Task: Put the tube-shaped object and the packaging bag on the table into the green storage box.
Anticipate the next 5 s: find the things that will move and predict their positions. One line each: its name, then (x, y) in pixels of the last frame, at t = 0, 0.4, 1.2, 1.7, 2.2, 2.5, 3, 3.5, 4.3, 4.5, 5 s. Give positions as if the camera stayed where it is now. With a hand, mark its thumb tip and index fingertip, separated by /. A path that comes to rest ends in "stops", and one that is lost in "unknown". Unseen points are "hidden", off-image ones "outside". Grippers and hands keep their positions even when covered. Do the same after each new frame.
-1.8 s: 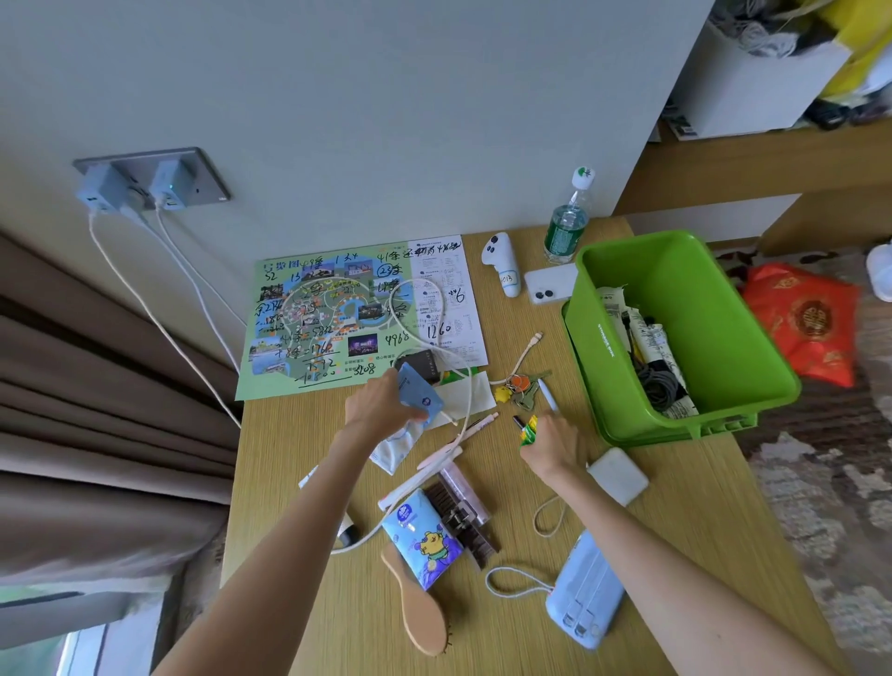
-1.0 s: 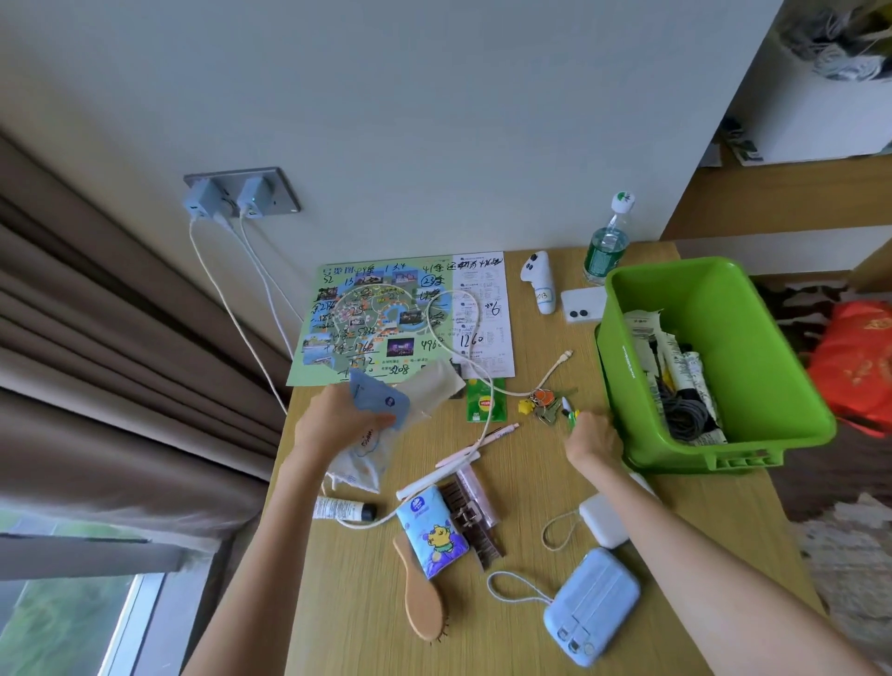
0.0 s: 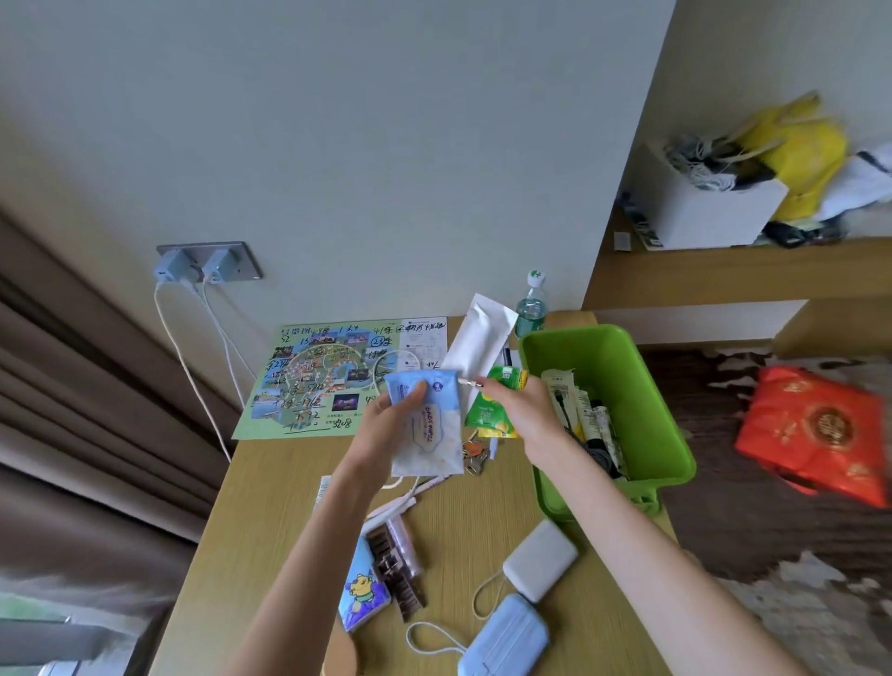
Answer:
blue and white wipes packet: (425, 421) (433, 409) (499, 405) (575, 389) (576, 402) stops
long white sachet: (477, 348) (507, 372) (593, 448) stops
green and yellow tea packets: (495, 403) (538, 396) (600, 414) (612, 416) (619, 421) stops
white pen: hidden hidden (586, 377) (594, 384) (601, 392) stops
keychain with colorful charms: (474, 453) (474, 453) (474, 453) (474, 453) (474, 453) (474, 453) (460, 454) (461, 424) (443, 436) hidden hidden
green Lipton tea packet: (421, 449) (421, 449) (421, 449) (421, 449) (421, 449) (421, 449) (421, 449) (422, 447) (402, 428) (354, 435) (320, 509)
white data cable: (394, 368) (394, 368) (394, 368) (394, 368) (394, 368) (394, 368) (394, 368) (394, 368) (421, 420) (417, 422) (441, 439)
left hand: (427, 389)/(436, 396) (425, 375)/(436, 383) (498, 354)/(498, 378) (569, 345)/(557, 350) (448, 407)/(452, 406) (431, 486)/(434, 477) (415, 449)/(407, 449) (424, 448)/(396, 451) (400, 428)/(386, 423) (347, 429)/(342, 414) (333, 480)/(305, 484)
right hand: (472, 380)/(481, 390) (520, 377)/(539, 387) (582, 403)/(601, 398) (617, 382)/(614, 369) (521, 403)/(514, 394) (468, 442)/(462, 436) (467, 453)/(476, 445) (471, 413)/(477, 416) (429, 447)/(433, 447) (405, 439)/(411, 440) (365, 437)/(386, 414)

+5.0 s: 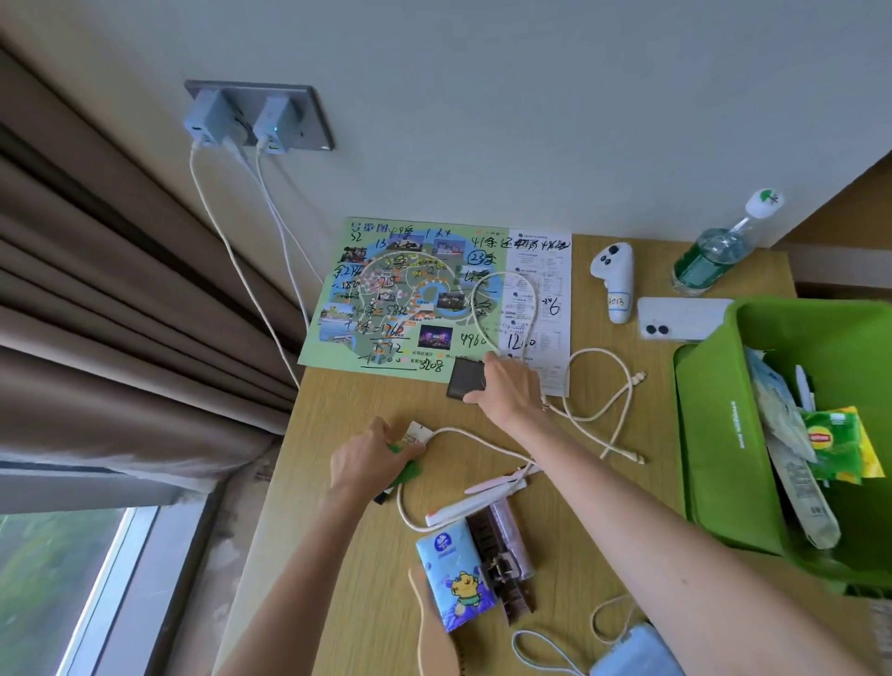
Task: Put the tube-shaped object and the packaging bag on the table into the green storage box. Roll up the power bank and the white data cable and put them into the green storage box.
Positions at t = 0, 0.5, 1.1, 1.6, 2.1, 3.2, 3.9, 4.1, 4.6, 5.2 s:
green Lipton tea packet: (404, 467) (412, 460) (669, 393) (728, 385) (826, 475) (779, 466) stops
white tube with black cap: (406, 449) (414, 472) (683, 420) (742, 416) (857, 482) (845, 491) stops
small dark square case: (468, 379) (496, 395) (845, 352) (778, 380) (783, 378) (783, 378) (783, 378) (783, 378) (783, 378) hidden
light blue power bank: (637, 656) (637, 656) (637, 656) (637, 656) (637, 656) outside (648, 653) (684, 603) (829, 396) (795, 383)
white power bank: (668, 588) (668, 588) (668, 588) (668, 588) (668, 588) (665, 589) (731, 633) (787, 652) outside outside
left hand: (423, 440)/(387, 435) (432, 431)/(401, 438) (702, 351)/(649, 373) (777, 346)/(725, 369) (887, 445)/(824, 437) outside/(638, 651) outside/(674, 637) (778, 668)/(728, 593) outside/(884, 396) (862, 379)/(776, 350)
right hand: (464, 392)/(491, 365) (494, 393)/(521, 396) (876, 344)/(889, 396) (820, 412)/(850, 404) outside (716, 637)/(671, 569) (721, 671)/(739, 612) outside/(788, 612) outside outside

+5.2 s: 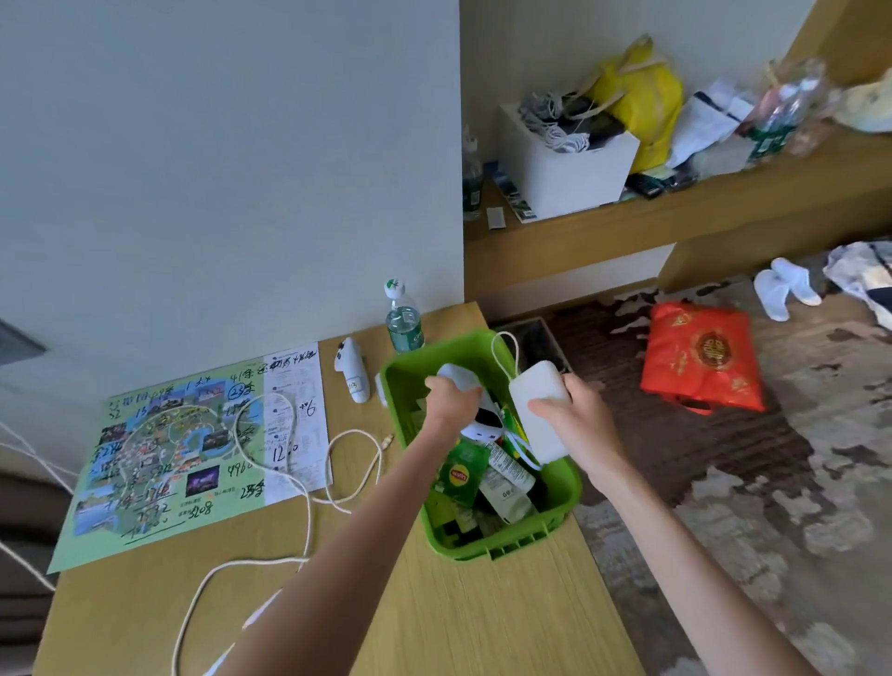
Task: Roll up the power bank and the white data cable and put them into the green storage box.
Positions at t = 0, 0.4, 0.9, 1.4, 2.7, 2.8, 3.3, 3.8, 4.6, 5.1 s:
white power bank: (542, 410) (491, 378) (471, 399) (477, 409) stops
white data cable: (309, 496) (309, 496) (309, 496) (309, 496) (118, 442) (71, 415) outside outside outside outside
left hand: (479, 387)/(438, 385) (421, 388)/(434, 386) (396, 417)/(386, 395) (308, 533)/(313, 518) (57, 419)/(88, 420) outside outside unknown
right hand: (531, 407)/(540, 401) (491, 385)/(501, 370) (457, 418)/(467, 369) (365, 519)/(340, 492) (74, 398)/(78, 398) outside/(6, 377) outside outside unknown

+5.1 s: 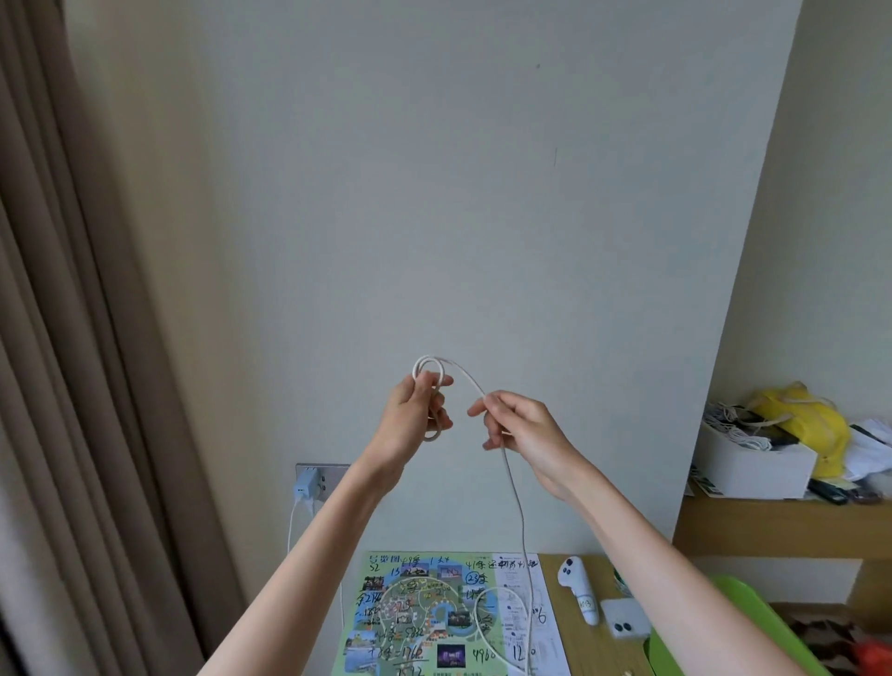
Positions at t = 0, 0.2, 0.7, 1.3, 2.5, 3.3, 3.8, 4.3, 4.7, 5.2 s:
white data cable: (429, 390) (438, 395) (435, 407) (369, 404) (425, 406) (421, 400) (406, 415) (459, 444) (458, 453) (451, 437)
left hand: (428, 371)/(452, 387) (434, 378)/(464, 393) (428, 388)/(451, 396) (368, 380)/(379, 398) (426, 386)/(448, 399) (420, 391)/(433, 397) (409, 395)/(417, 413) (470, 429)/(473, 451) (473, 444)/(480, 463) (453, 423)/(460, 447)
right hand: (487, 398)/(469, 416) (464, 410)/(458, 436) (449, 427)/(452, 460) (474, 433)/(470, 448) (475, 406)/(463, 431) (448, 443)/(456, 473) (477, 440)/(481, 436) (471, 409)/(475, 409) (471, 428)/(468, 431) (477, 427)/(462, 437)

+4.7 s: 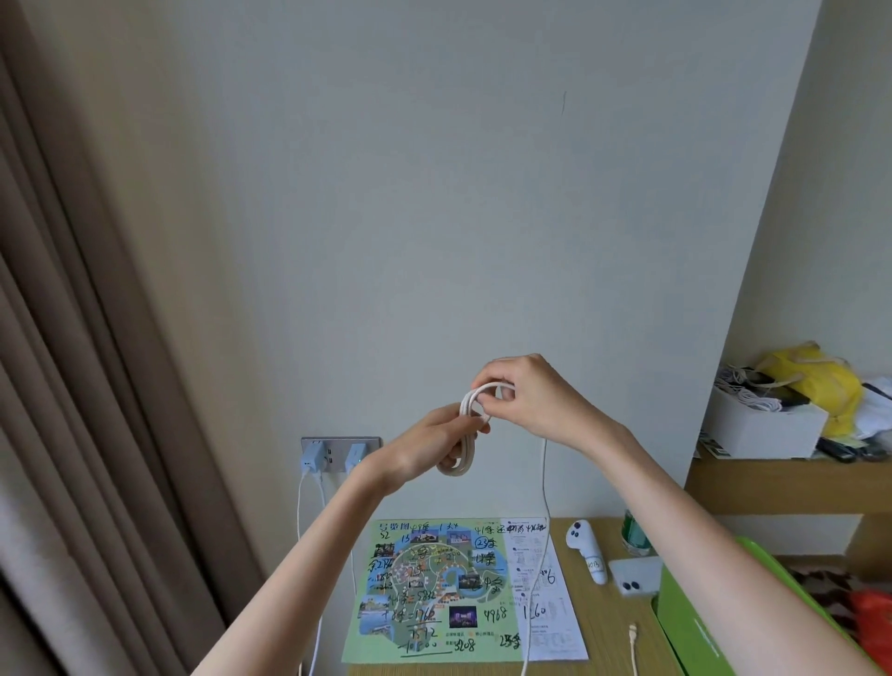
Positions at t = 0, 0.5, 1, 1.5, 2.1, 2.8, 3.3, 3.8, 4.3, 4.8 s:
white data cable: (467, 424) (459, 407) (460, 388) (425, 369) (436, 388) (465, 389) (466, 374) (424, 362) (456, 395) (488, 411)
left hand: (482, 414)/(490, 433) (460, 393)/(469, 417) (458, 375)/(491, 383) (427, 356)/(439, 357) (442, 376)/(449, 394) (466, 379)/(476, 398) (465, 362)/(498, 370) (425, 352)/(432, 350) (464, 381)/(471, 398) (499, 395)/(506, 420)
right hand: (480, 398)/(476, 400) (486, 397)/(471, 407) (478, 384)/(481, 423) (470, 448)/(475, 464) (484, 386)/(488, 393) (503, 375)/(493, 397) (484, 386)/(491, 418) (490, 441)/(494, 456) (496, 389)/(494, 401) (495, 371)/(511, 360)

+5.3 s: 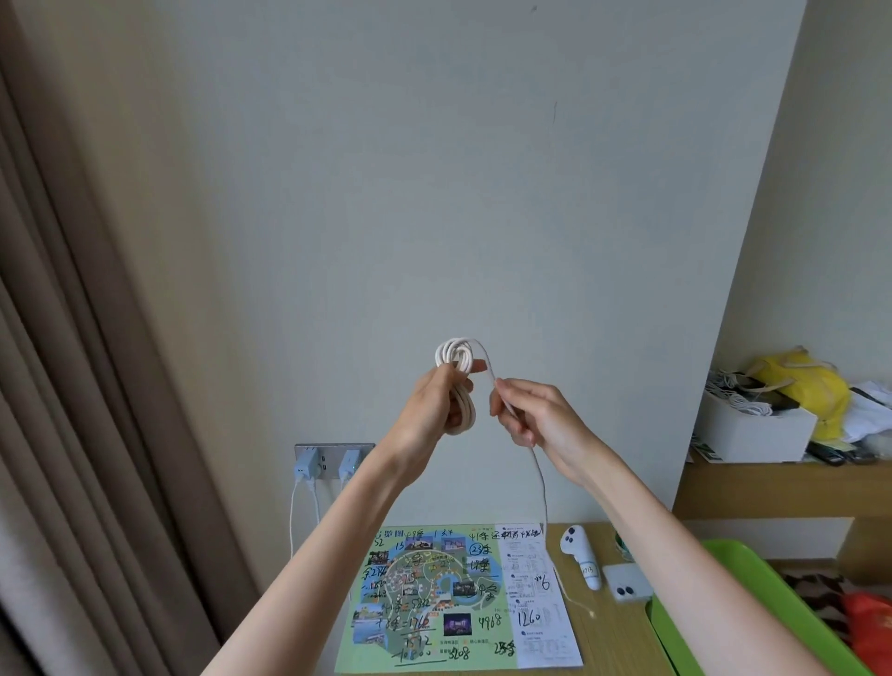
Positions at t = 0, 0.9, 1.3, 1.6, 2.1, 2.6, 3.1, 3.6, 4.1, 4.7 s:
white data cable: (457, 382) (403, 369) (434, 397) (473, 419) (453, 384) (441, 380) (389, 374) (460, 416) (485, 428) (481, 434)
left hand: (455, 373)/(488, 368) (406, 359)/(415, 361) (439, 396)/(443, 401) (478, 406)/(488, 429) (452, 370)/(474, 384) (442, 367)/(461, 379) (387, 362)/(398, 363) (459, 394)/(479, 415) (502, 423)/(512, 421) (497, 433)/(508, 435)
right hand: (495, 380)/(495, 412) (497, 425)/(504, 444) (499, 379)/(494, 399) (490, 364)/(485, 386) (499, 373)/(488, 407) (467, 390)/(469, 433) (488, 407)/(497, 425) (479, 364)/(482, 380) (494, 363)/(499, 379) (497, 411)/(487, 410)

